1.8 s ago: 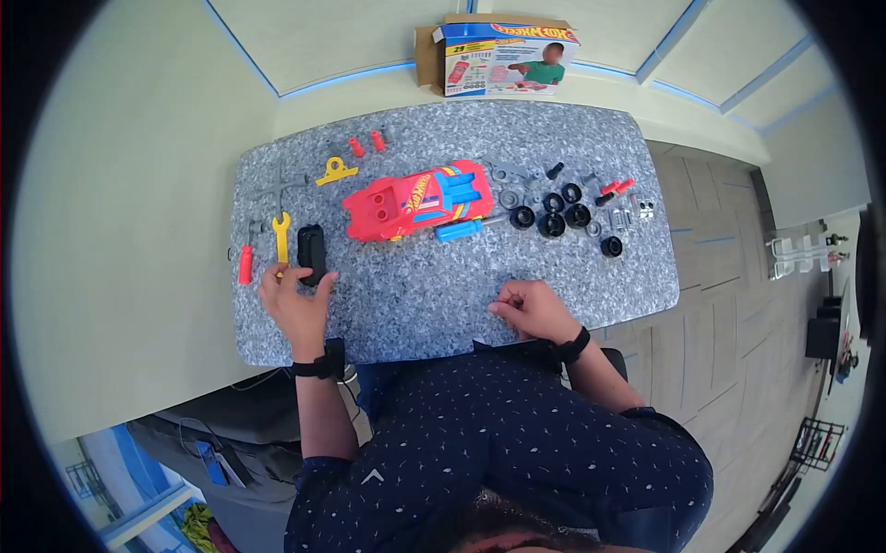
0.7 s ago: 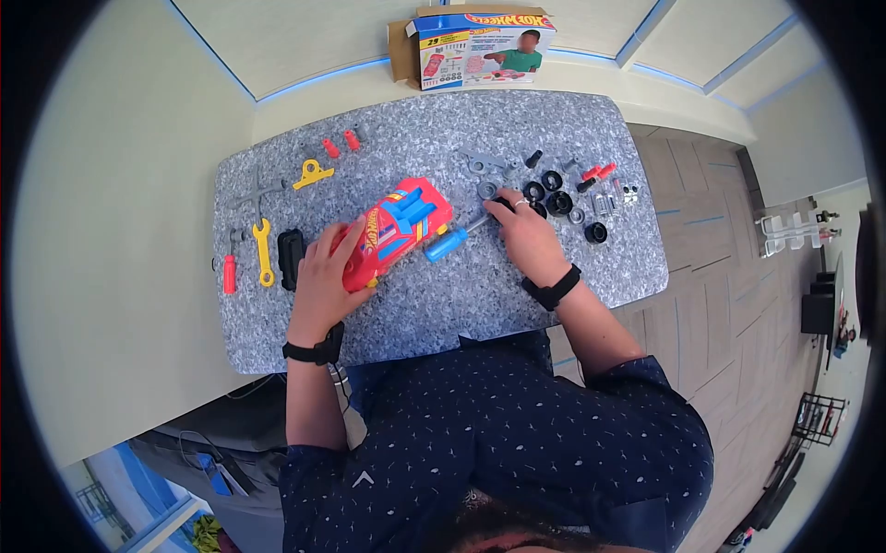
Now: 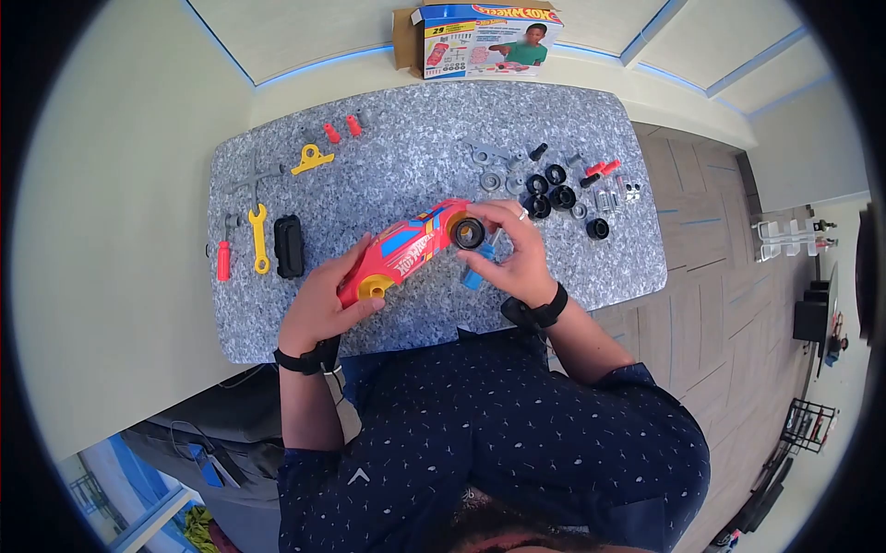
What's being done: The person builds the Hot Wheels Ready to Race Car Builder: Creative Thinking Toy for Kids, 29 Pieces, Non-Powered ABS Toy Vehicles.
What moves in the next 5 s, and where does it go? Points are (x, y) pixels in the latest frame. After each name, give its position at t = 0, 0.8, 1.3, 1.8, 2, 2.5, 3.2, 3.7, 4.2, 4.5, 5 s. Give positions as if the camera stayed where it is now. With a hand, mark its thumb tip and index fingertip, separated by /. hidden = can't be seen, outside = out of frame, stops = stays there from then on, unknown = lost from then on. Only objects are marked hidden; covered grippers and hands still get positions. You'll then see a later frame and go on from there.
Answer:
red toy car body: (406, 250) (414, 239) (416, 233) (422, 232) (421, 239) (419, 238) (422, 236) (421, 239) (433, 238) stops
small black wheel: (468, 232) (467, 207) (471, 201) (471, 201) (470, 202) (469, 204) (474, 202) (472, 205) (488, 209) stops
large black wheel: (537, 206) (538, 210) (501, 224) (390, 275) (395, 274) (390, 276) (393, 273) (395, 276) (411, 279) stops
black ring hubcap: (537, 184) (537, 184) (537, 184) (537, 184) (537, 184) (537, 184) (537, 184) (541, 187) (414, 280) stops
left hand: (383, 306)/(368, 236) (391, 286)/(369, 240) (397, 280)/(373, 238) (396, 284)/(377, 244) (412, 299)/(380, 247) (410, 301)/(376, 249) (412, 299)/(379, 248) (414, 302)/(381, 249) (427, 305)/(399, 242) (423, 300)/(407, 245) (419, 297)/(409, 241)
right hand: (462, 255)/(469, 215) (530, 232)/(546, 196) (494, 245)/(498, 204) (394, 300)/(385, 264) (437, 288)/(436, 245) (626, 209)/(632, 193) (546, 211)/(549, 180) (547, 189)/(533, 173) (420, 282)/(418, 266) (415, 286)/(411, 265) (414, 293)/(413, 263)

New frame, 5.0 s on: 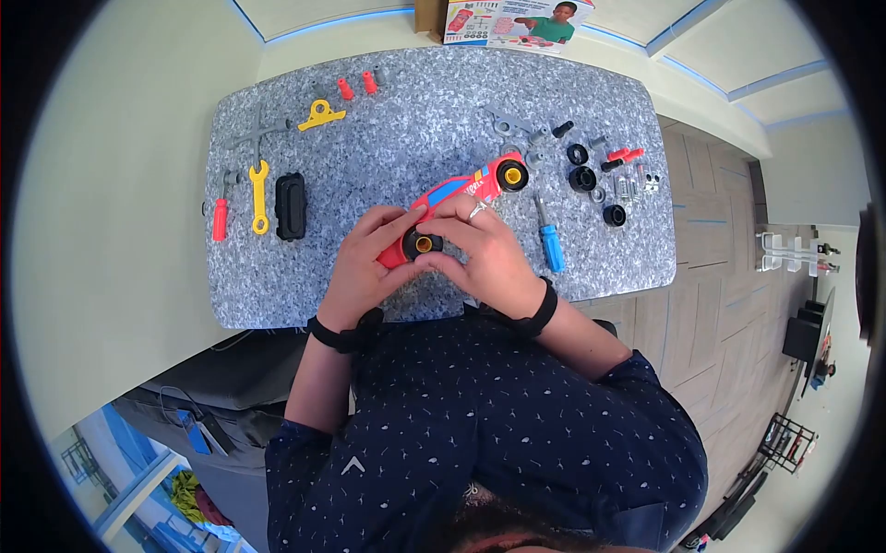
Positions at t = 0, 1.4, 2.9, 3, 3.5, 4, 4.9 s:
red toy car body: (450, 199) (459, 211) (454, 216) (452, 225) (385, 245) (445, 226) (445, 228)
blue-handled screwdriver: (550, 245) (550, 245) (564, 202) (506, 220) (405, 238) (407, 223) (406, 225)
small black wheel: (512, 176) (521, 203) (522, 206) hidden hidden hidden hidden
black screw: (612, 163) (626, 166) (414, 243) (415, 246) hidden hidden hidden
left hand: (429, 268)/(423, 207) (424, 274)/(419, 200) (410, 238)/(407, 197) (416, 241)/(417, 203) (415, 247)/(414, 227) (410, 245)/(408, 212) (398, 246)/(396, 194)
right hand: (424, 263)/(426, 231) (606, 172)/(623, 153) (562, 210)/(567, 182) (508, 238)/(507, 205) (424, 250)/(393, 227) (408, 266)/(392, 221) (400, 256)/(378, 215)

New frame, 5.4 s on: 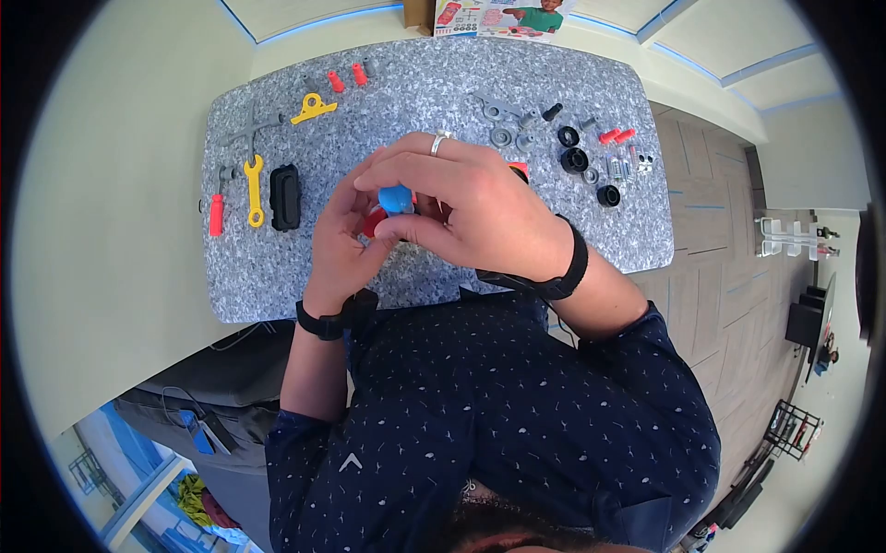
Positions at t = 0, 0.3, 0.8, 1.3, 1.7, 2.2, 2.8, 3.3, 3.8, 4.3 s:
red toy car body: (429, 207) (431, 208) (434, 209) (452, 194) (447, 197) (429, 205) (421, 201) (407, 203) stops
blue-handled screwdriver: (396, 200) (398, 199) (391, 200) (598, 136) (619, 173) (600, 168) (623, 175) (518, 198) (517, 212) (540, 199)
small black wheel: hidden hidden (517, 179) (514, 184) (510, 188) (490, 208) (486, 208) stops
large black wheel: hidden hidden hidden (406, 221) (400, 218) (375, 221) (370, 216) stops
black ring hubcap: hidden hidden hidden (406, 221) (400, 218) (375, 221) (370, 216) stops
black screw: hidden hidden hidden (405, 222) (399, 219) (374, 222) (370, 222) stops
gray ring hubcap: (591, 176) (591, 176) (591, 176) (591, 176) (591, 176) (596, 171) (607, 174) (488, 203) stops
left hand: (393, 223)/(385, 161) (393, 228)/(388, 171) (396, 228)/(401, 204) (423, 243)/(413, 176) (380, 241)/(391, 188) (353, 235)/(369, 189) (480, 250)/(482, 179) (488, 234)/(484, 180) stops
right hand: (389, 229)/(366, 189) (390, 228)/(370, 191) (388, 228)/(365, 188) (580, 128)/(581, 105) (596, 176)/(609, 158) (582, 185)/(595, 158) (600, 180)/(600, 166) (483, 208)/(492, 194) (483, 222)/(483, 199) (503, 214)/(500, 181)

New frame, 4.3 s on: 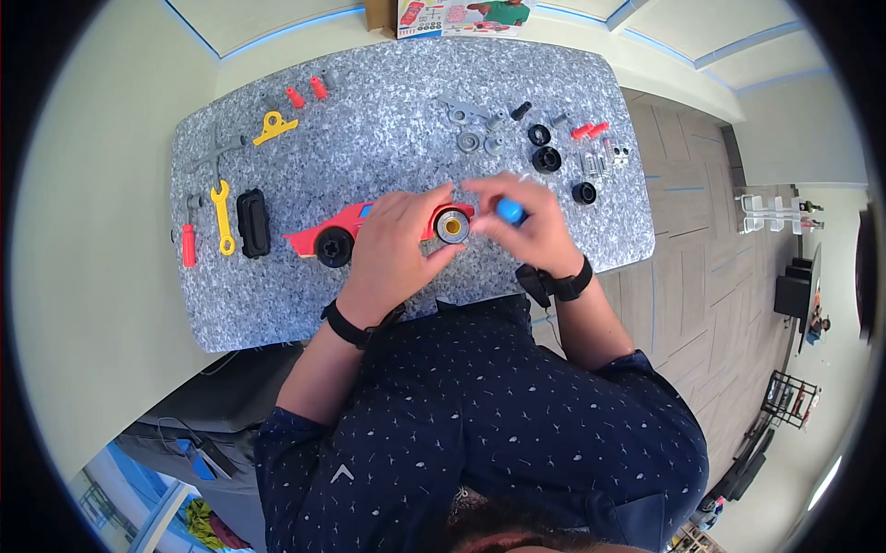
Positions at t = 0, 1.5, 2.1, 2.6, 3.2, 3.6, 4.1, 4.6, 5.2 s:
red toy car body: (368, 224) (373, 227) (372, 225) (376, 224) (378, 221) (377, 221) (378, 221) (385, 229) (397, 228)
blue-handled screwdriver: (509, 212) (524, 202) (474, 219) (471, 218) (468, 204) (468, 206) (472, 204) (532, 196) (500, 242)
gray ring hubcap: (451, 225) (455, 237) hidden hidden hidden hidden (471, 233) stops
gray screw: (494, 120) (452, 226) hidden hidden hidden hidden hidden (450, 224) (458, 232)
left hand: (457, 245)/(450, 187) (475, 257)/(456, 188) (460, 229)/(458, 201) (448, 226)/(452, 170) (450, 229)/(448, 163) (451, 233)/(454, 189) (465, 244)/(460, 194) (447, 249)/(450, 179) (310, 239)/(314, 227)
right hand: (473, 228)/(467, 193) (565, 180)/(504, 158) (465, 228)/(436, 199) (464, 229)/(440, 195) (465, 229)/(462, 199) (458, 237)/(462, 209) (461, 229)/(466, 207) (546, 202)/(555, 167) (483, 195)/(466, 208)

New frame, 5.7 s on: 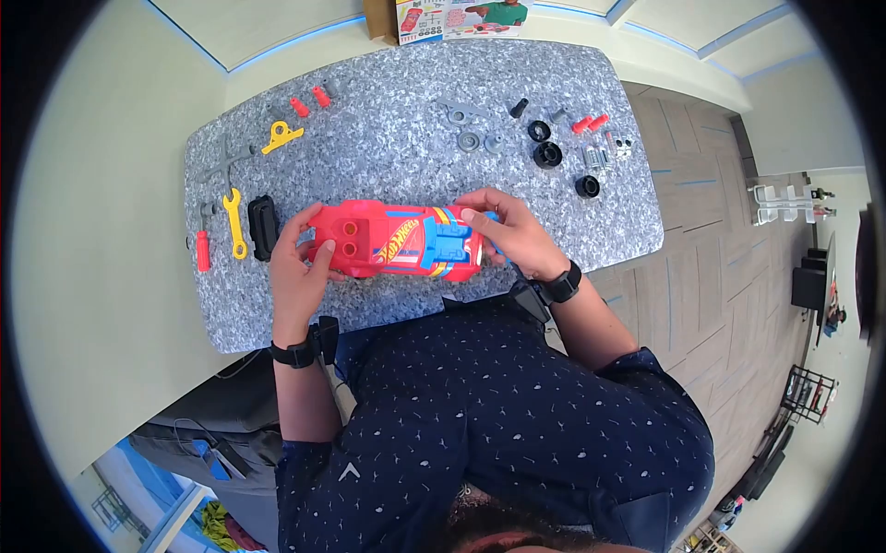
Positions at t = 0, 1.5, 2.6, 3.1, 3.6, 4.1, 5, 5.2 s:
blue-handled screwdriver: (493, 224) (619, 161) (481, 221) (493, 220) (491, 220) (638, 146) (507, 201) (456, 227)
flat chrome engine piece: (594, 158) (596, 149) (446, 221) (451, 224) (450, 225) (451, 223) (449, 234) (448, 232)
chrome engine piece with two holes: (623, 147) (623, 147) (623, 147) (623, 147) (623, 147) (625, 144) (442, 206) (401, 232)
left hand: (331, 245)/(318, 205) (357, 251)/(338, 210) (437, 249)/(432, 207) (438, 255)/(438, 221) (440, 261)/(444, 231) (381, 261)/(371, 212) (436, 255)/(414, 183) (408, 254)/(387, 192)
right hand: (464, 212)/(457, 207) (601, 152)/(593, 129) (464, 245)/(450, 198) (470, 237)/(458, 203) (470, 232)/(463, 213) (614, 144)/(637, 132) (470, 229)/(451, 177) (424, 254)/(402, 204)

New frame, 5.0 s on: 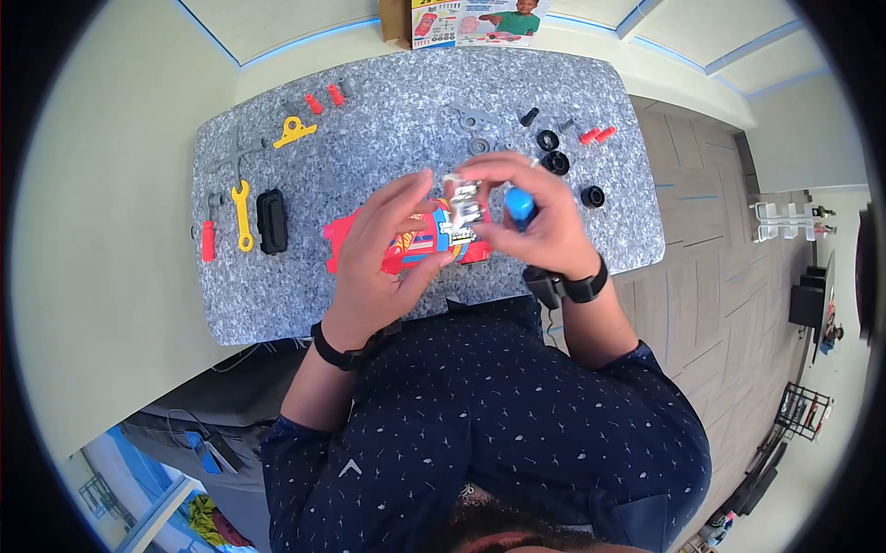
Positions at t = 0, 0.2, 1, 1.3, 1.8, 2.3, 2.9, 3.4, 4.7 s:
blue-handled screwdriver: (519, 205) (468, 228) (478, 222) (514, 211) (642, 187) (590, 147) (606, 137) (433, 234) (350, 222)
chrome engine piece with two holes: (464, 202) (422, 226) (360, 233) (364, 238) (375, 239) (379, 242) (384, 244) (379, 257) (379, 257)
red screw: (590, 135) (590, 135) (590, 135) (590, 135) (590, 135) (590, 135) (589, 136) (376, 232) hidden
left hand: (447, 254)/(431, 182) (419, 252)/(402, 190) (372, 255)/(361, 203) (368, 266)/(364, 214) (386, 285)/(366, 207) (382, 293)/(363, 206) (387, 290)/(370, 209) (376, 246)/(363, 213) (373, 242)/(367, 227)
right hand: (481, 230)/(466, 178) (435, 253)/(417, 202) (437, 230)/(439, 210) (479, 211)/(481, 194) (616, 169)/(627, 161) (573, 146)/(579, 122) (593, 136)/(598, 129) (394, 250)/(395, 232) (353, 222)/(321, 208)

